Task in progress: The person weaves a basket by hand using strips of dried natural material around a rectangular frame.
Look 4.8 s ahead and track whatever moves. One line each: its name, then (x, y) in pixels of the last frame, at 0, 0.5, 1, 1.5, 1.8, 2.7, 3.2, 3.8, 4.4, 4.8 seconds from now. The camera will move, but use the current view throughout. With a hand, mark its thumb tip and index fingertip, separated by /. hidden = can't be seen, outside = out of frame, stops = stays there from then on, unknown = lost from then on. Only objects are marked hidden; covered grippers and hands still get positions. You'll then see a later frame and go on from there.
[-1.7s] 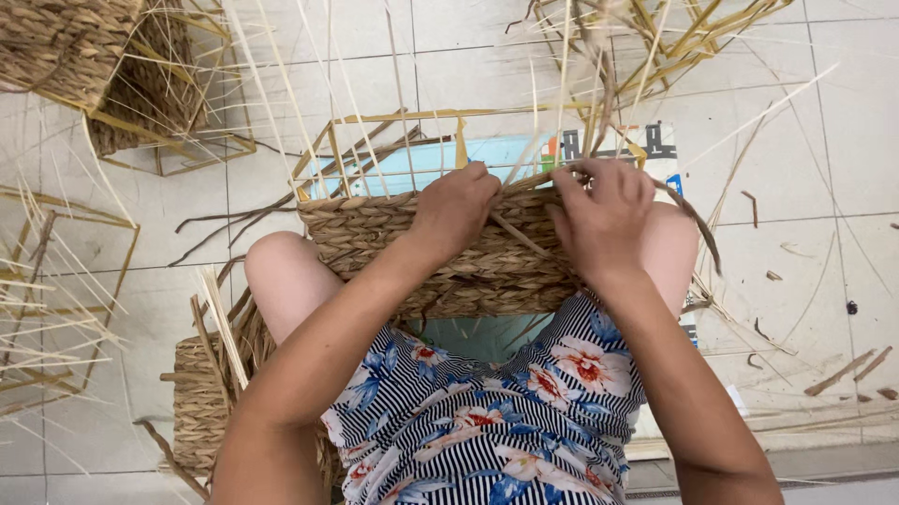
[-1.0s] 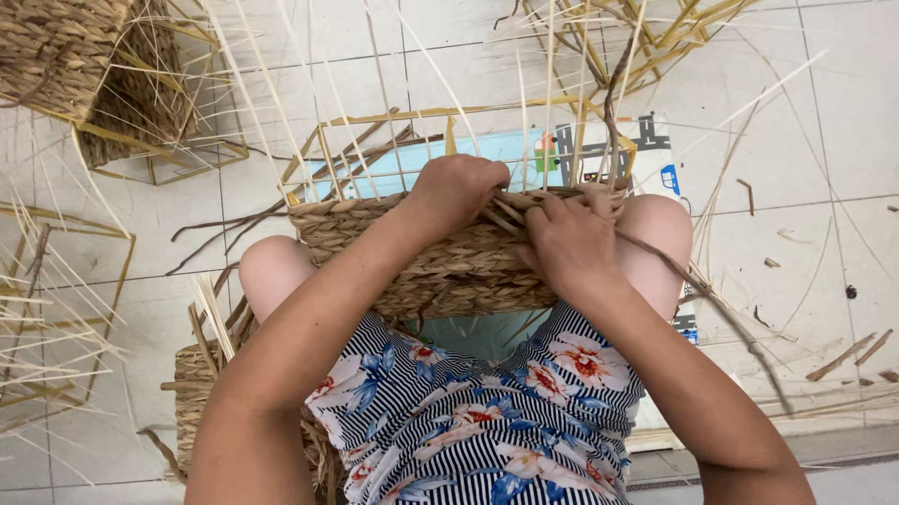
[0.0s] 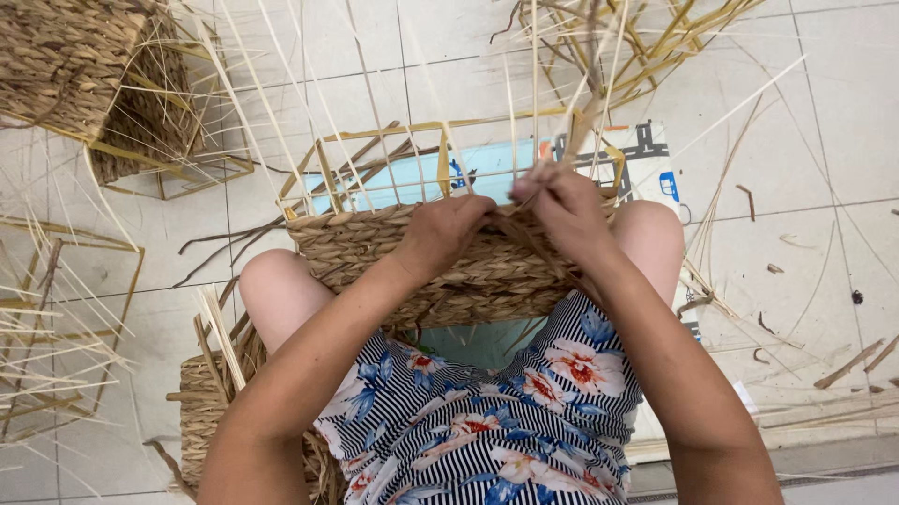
partly woven rectangular basket: (452, 250) (441, 247) (432, 245) stops
long dark brown dried strip: (541, 252) (562, 257) (554, 268) (574, 283) (580, 254) (597, 172) (677, 197) (687, 216) (598, 261) (597, 304)
left hand: (491, 219)/(487, 209) (481, 207)/(490, 198) (480, 190)/(487, 179) (489, 198)/(490, 194) (493, 195)/(491, 182) (495, 187)/(491, 182) (501, 201)/(499, 199) (506, 185)/(508, 182) (512, 204)/(512, 198) (528, 189)/(516, 177)
right hand: (520, 191)/(514, 194) (569, 188)/(576, 146) (535, 218)/(548, 208) (642, 191)/(664, 164) (548, 213)/(543, 203) (532, 210)/(525, 216) (574, 200)/(579, 175) (538, 228)/(545, 213) (528, 203)/(519, 181) (562, 217)/(562, 195)

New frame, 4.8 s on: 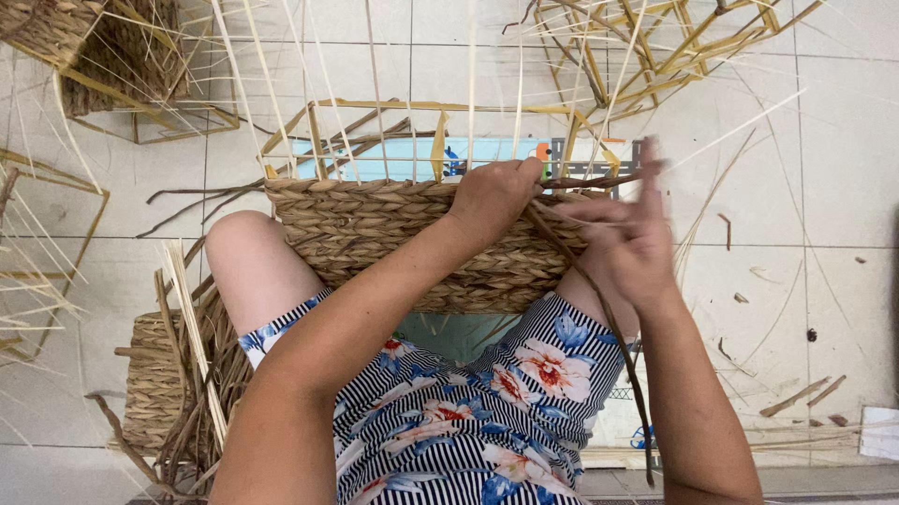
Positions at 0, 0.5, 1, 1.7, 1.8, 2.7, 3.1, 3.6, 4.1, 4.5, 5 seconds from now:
long tan dried strip: hidden hidden hidden (12, 288) outside (500, 266) (670, 291) (682, 256) (665, 254) (600, 216) (578, 222)
long dark brown dried strip: (607, 311) (601, 340) (541, 290) (541, 290) (541, 290) (541, 290) (541, 290) (636, 328) (662, 381) (768, 225) (677, 260)
left hand: (538, 187)/(528, 174) (537, 200)/(531, 184) (124, 281)/(117, 275) (81, 337)/(98, 345) outside/(0, 334) (304, 260)/(308, 242) (520, 267)/(522, 256) (525, 196)/(525, 191) (528, 181)/(525, 164) (551, 203)/(551, 192) (541, 195)/(537, 187)
right hand: (574, 220)/(578, 198) (567, 204)/(576, 204) (659, 207)/(676, 207) (625, 221)/(636, 207) (559, 237)/(562, 229) (688, 278)/(684, 263) (596, 293)/(606, 251) (575, 214)/(576, 203) (551, 209)/(552, 201) (619, 194)/(620, 196) (565, 202)/(567, 200)

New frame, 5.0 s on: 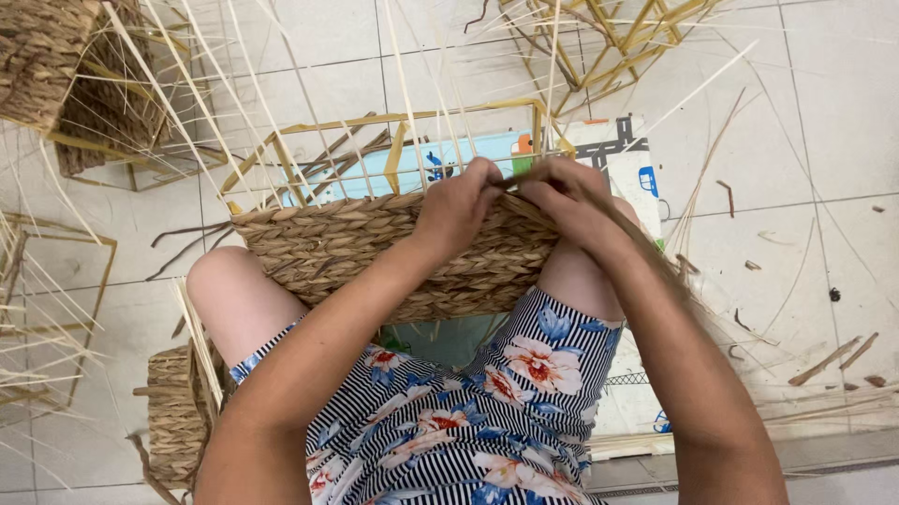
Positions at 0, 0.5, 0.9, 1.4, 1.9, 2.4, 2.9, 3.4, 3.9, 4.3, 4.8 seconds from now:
long tan dried strip: (541, 210) (574, 245) (564, 212) (675, 139) (666, 153) (699, 196) (638, 197) (642, 198) (585, 190) (584, 246) (520, 252)
long dark brown dried strip: (632, 238) (674, 212) (713, 187) (747, 162) (706, 205) (673, 240) (644, 270) (695, 213) (751, 148) (744, 180) hidden
left hand: (500, 188)/(495, 181) (514, 179)/(509, 184) (531, 172)/(533, 170) (536, 179)/(529, 172) (539, 171)/(532, 159) (529, 190)/(541, 179) (551, 174)/(552, 162) (547, 177)/(547, 167) (562, 179)/(556, 171) (553, 173)/(567, 164) (553, 178)/(547, 159)
right hand: (525, 192)/(528, 190) (581, 191)/(584, 190) (571, 228)/(581, 220) (565, 179)/(562, 167) (593, 181)/(566, 190) (610, 191)/(616, 178) (650, 191)/(656, 184) (564, 239)/(578, 222) (595, 193)/(596, 184) (572, 204)/(585, 184) (568, 167)/(564, 158)

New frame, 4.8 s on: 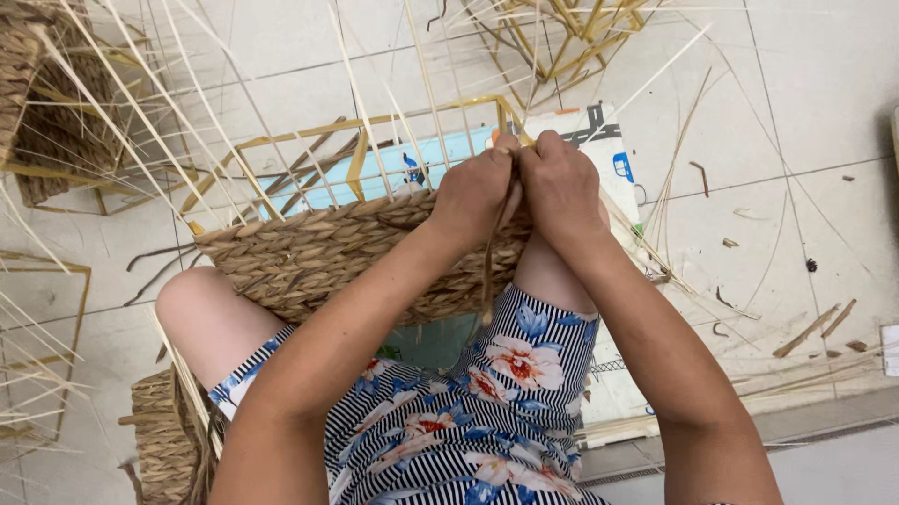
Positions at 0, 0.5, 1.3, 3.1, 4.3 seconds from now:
partly woven rectangular basket: (371, 252) (372, 253) (373, 252) (346, 276) (346, 276)
long tan dried strip: (492, 252) (573, 256) (569, 247) (508, 269) (508, 269)
bundle of pale thin sticks: (187, 382) (187, 382) (187, 382) (187, 382) (96, 424)
left hand: (516, 177)/(508, 158) (528, 168)/(516, 168) (528, 176)/(517, 160) (141, 438)/(143, 436) (197, 433)/(200, 423)
right hand: (530, 164)/(525, 156) (532, 178)/(528, 170) (553, 143)/(547, 145) unknown

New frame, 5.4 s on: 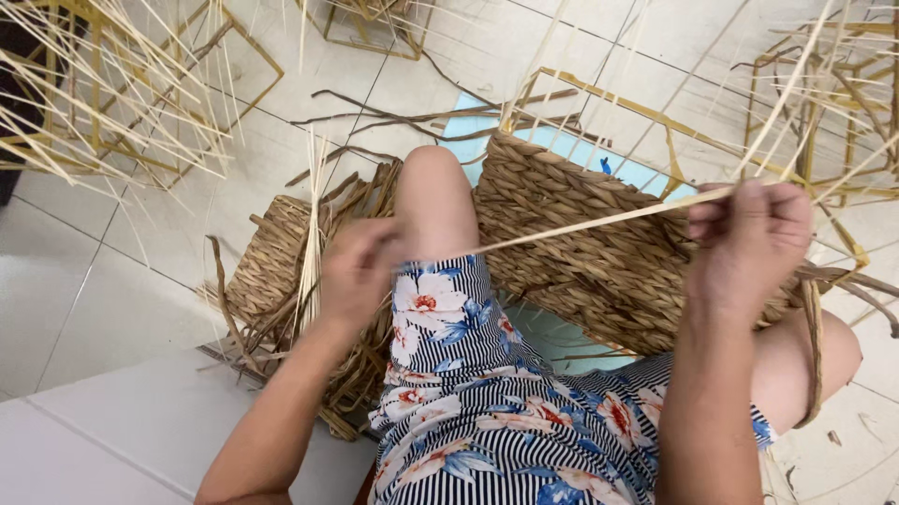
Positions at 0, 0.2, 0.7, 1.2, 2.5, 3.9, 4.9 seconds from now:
thin pale stick: (590, 224) (617, 244) (592, 287) (605, 289) (691, 308) (587, 301) (601, 274)
thin pale stick: hidden hidden hidden hidden (672, 313) (574, 295) (289, 222)
left hand: (394, 242)/(395, 225) (502, 283)/(501, 267) (575, 297)/(579, 296) (591, 299)/(590, 294) (528, 329)/(525, 334) (485, 352)/(481, 354) (294, 272)/(291, 274)
right hand: (757, 185)/(754, 200) (724, 204)/(726, 212) (608, 281)/(605, 286) (606, 294)/(601, 291) (798, 277)/(805, 272) (651, 257)/(635, 261) (629, 258)/(614, 233)

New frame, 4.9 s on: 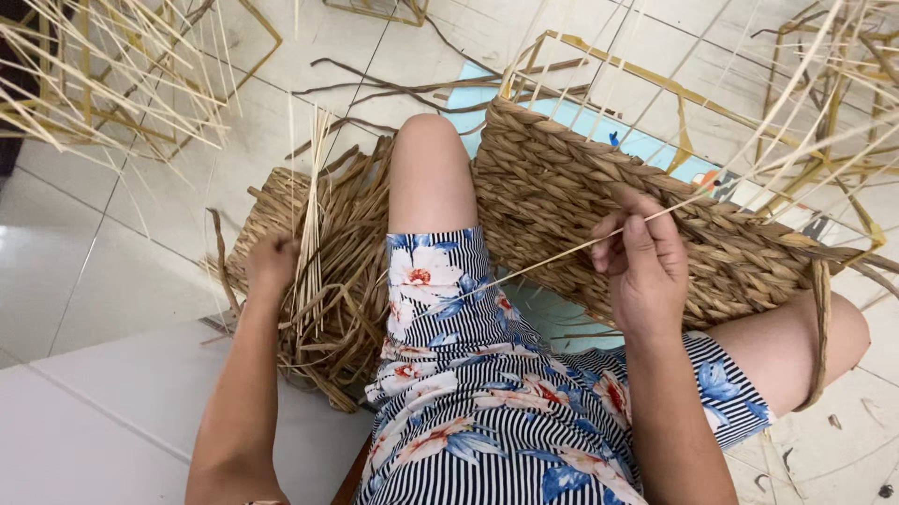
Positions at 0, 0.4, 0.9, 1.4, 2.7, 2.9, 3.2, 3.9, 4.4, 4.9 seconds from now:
partly woven rectangular basket: (646, 217) (646, 217) (646, 217) (606, 219) (604, 215) (606, 213) (607, 212) (613, 216) (603, 219) (596, 223)
long tan dried strip: (822, 330) (822, 330) (822, 330) (852, 306) (874, 358) (889, 307) hidden hidden hidden hidden
thin pale stick: (604, 238) (565, 274) outside outside (867, 122) (865, 124) (868, 129) hidden hidden hidden
left hand: (298, 240)/(295, 242) (509, 245)/(518, 210) outside (877, 226)/(881, 223) (832, 265)/(836, 247) (821, 256)/(840, 244) (821, 256)/(848, 246) (874, 262)/outside (843, 233)/(852, 232) (840, 256)/(851, 246)
right hand: (634, 221)/(619, 195) (586, 251)/(578, 220) (835, 329)/(843, 313) (823, 303)/(824, 292) (759, 288)/(765, 272) (803, 294)/(820, 289) (867, 289)/(868, 289) (851, 254)/(854, 254) (856, 239)/(844, 230) (836, 236)/(853, 225)

